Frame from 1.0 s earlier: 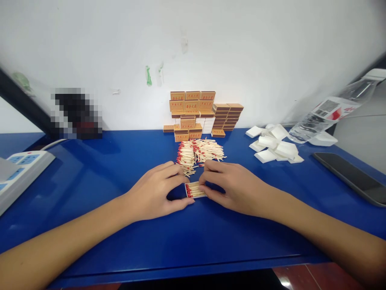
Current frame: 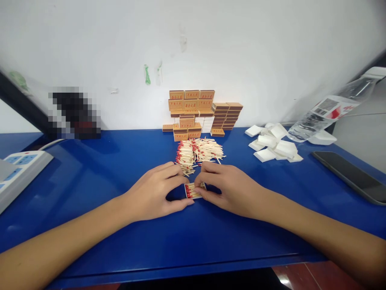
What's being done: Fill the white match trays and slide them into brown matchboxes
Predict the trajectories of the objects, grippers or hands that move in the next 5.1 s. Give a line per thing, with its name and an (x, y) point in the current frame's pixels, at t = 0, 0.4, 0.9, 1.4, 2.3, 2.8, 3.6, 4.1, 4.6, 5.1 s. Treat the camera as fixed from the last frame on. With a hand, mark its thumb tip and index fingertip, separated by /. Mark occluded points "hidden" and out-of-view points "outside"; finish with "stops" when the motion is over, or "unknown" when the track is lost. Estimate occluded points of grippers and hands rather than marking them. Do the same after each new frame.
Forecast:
white match tray: (194, 190) (194, 190) (196, 190) (196, 186) (194, 182) (193, 184) (190, 187) (194, 184) (203, 187) (203, 187)
brown matchbox sleeve: (217, 131) (217, 131) (217, 131) (217, 131) (224, 136) (233, 156) (198, 178) (183, 158) stops
left hand: (193, 200)/(191, 186) (193, 200)/(192, 186) (191, 198)/(190, 184) (191, 194)/(187, 183) (189, 191)/(185, 177) (189, 192)/(185, 180) (189, 191)/(191, 167) (177, 167)/(176, 154) stops
right hand: (198, 188)/(198, 190) (200, 187)/(200, 190) (229, 147)/(232, 150) (250, 146)/(258, 148) (226, 132)/(234, 138) (234, 164)/(234, 153) (204, 188)/(201, 173) (202, 194)/(201, 178) (211, 164)/(210, 166) (209, 166)/(214, 170)

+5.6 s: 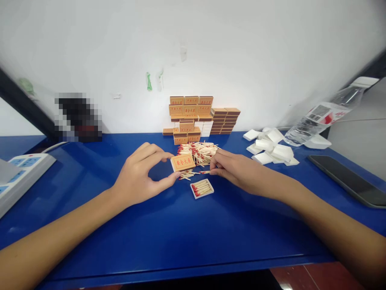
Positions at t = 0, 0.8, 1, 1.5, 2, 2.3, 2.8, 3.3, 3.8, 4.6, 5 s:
white match tray: (202, 188) (202, 188) (202, 188) (202, 188) (202, 188) (202, 188) (203, 186) (206, 167) (205, 164) hidden hidden
brown matchbox sleeve: (183, 163) (183, 162) (183, 162) (183, 163) (183, 163) (183, 163) (184, 167) (186, 167) (186, 166) (186, 156) (153, 134)
red-tipped matchstick: (205, 172) (201, 186) (201, 186) hidden hidden hidden hidden hidden hidden hidden hidden
left hand: (178, 171)/(176, 160) (178, 171)/(175, 159) (178, 171)/(176, 160) (178, 171)/(176, 160) (178, 172)/(177, 161) (178, 172)/(177, 160) (179, 176)/(179, 164) (181, 176)/(181, 165) (180, 176)/(182, 161) (179, 167)/(180, 153) (151, 140)/(148, 136)
right hand: (211, 170)/(216, 175) (210, 182)/(208, 186) (208, 182)/(207, 185) (205, 179)/(198, 180) (207, 183)/(188, 185) (210, 180)/(196, 180) (211, 193)/(209, 184) (214, 177)/(207, 164) (212, 171)/(206, 157) (198, 182)/(188, 155) (207, 161)/(201, 143)

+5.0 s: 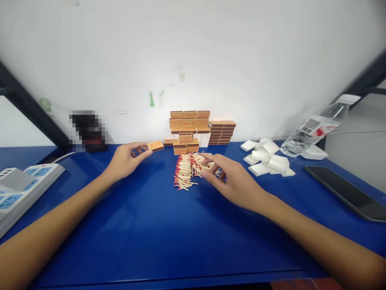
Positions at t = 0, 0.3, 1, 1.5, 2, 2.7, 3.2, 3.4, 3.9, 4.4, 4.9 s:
white match tray: (259, 169) (259, 169) (259, 169) (259, 168) (210, 190) (200, 196) (200, 204) (199, 204) (198, 201) (196, 198) (194, 194)
bunch of red-tipped matches: hidden hidden hidden hidden hidden hidden hidden hidden (185, 165) (188, 164) (198, 167)
left hand: (153, 152)/(151, 148) (149, 148)/(148, 144) (157, 144)/(151, 145) (168, 167)/(165, 163) (192, 197)/(192, 182) (196, 203)/(195, 193) (195, 213)/(194, 200) (194, 211)/(193, 199) (194, 210)/(191, 198) (193, 208)/(191, 195) (189, 202)/(191, 189)
right hand: (203, 173)/(198, 156) (207, 170)/(202, 163) (229, 148)/(226, 153) (264, 176)/(253, 163) (213, 199)/(210, 188) (209, 156)/(205, 156) (186, 167)/(188, 164) (186, 168)/(189, 165) (188, 167)/(191, 165) (191, 166)/(193, 166) (198, 170)/(204, 171)

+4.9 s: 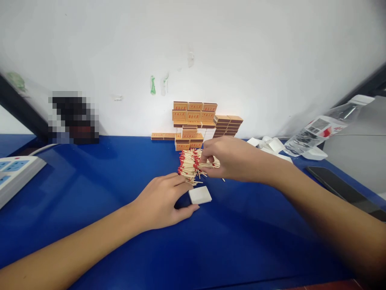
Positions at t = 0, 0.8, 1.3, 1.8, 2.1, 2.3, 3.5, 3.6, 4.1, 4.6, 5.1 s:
bunch of red-tipped matches: (206, 165) (199, 196) (202, 198) stops
right hand: (205, 169)/(213, 170) (208, 195)/(204, 194) (206, 194)/(208, 198) (211, 197)/(211, 201) (208, 198)/(210, 202) (208, 197)/(210, 201) (207, 198)/(209, 201) (205, 197)/(206, 200) (206, 199)/(206, 201) (212, 201)/(214, 204) (207, 203)/(210, 209)

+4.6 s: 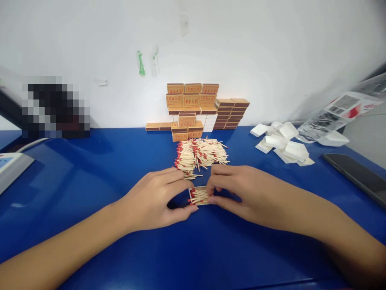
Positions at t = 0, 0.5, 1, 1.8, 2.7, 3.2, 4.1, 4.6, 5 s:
white match tray: (200, 196) (198, 196) (195, 197) (201, 196) (201, 197) (202, 198) (204, 204) (201, 196) (205, 204)
left hand: (195, 204)/(197, 192) (195, 203)/(196, 193) (195, 207)/(194, 195) (195, 204)/(197, 191) (195, 205)/(195, 194) (195, 204)/(194, 193) (194, 214)/(193, 202) (194, 205)/(194, 194) (198, 215)/(196, 200)
right hand: (211, 197)/(213, 201) (205, 200)/(209, 207) (197, 202)/(197, 206) (209, 192)/(209, 196) (209, 189)/(205, 192) (210, 191)/(211, 195) (206, 177)/(209, 182) (211, 178)/(216, 184) (213, 160)/(214, 159)

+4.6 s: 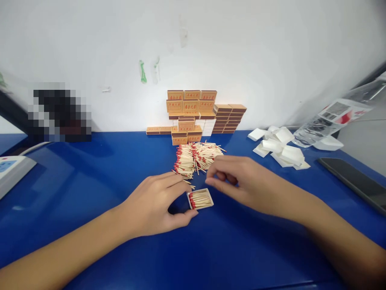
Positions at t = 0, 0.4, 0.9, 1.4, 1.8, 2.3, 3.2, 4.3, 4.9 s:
white match tray: (200, 199) (204, 206) (200, 198) (199, 196) (201, 201) (206, 212) (201, 199) (200, 199) (199, 196)
left hand: (194, 208)/(194, 197) (197, 218)/(196, 202) (193, 207)/(193, 194) (194, 205)/(192, 193) (194, 209)/(195, 195) (200, 220)/(197, 207) (194, 208)/(195, 194) (194, 208)/(196, 193) (193, 206)/(192, 193)
right hand: (210, 182)/(215, 187) (212, 164)/(213, 163) (215, 161)/(217, 163) (203, 195)/(203, 197) (210, 183)/(208, 185) (200, 167)/(209, 168) (210, 196)/(213, 199) (208, 183)/(201, 185) (200, 189)/(204, 191)

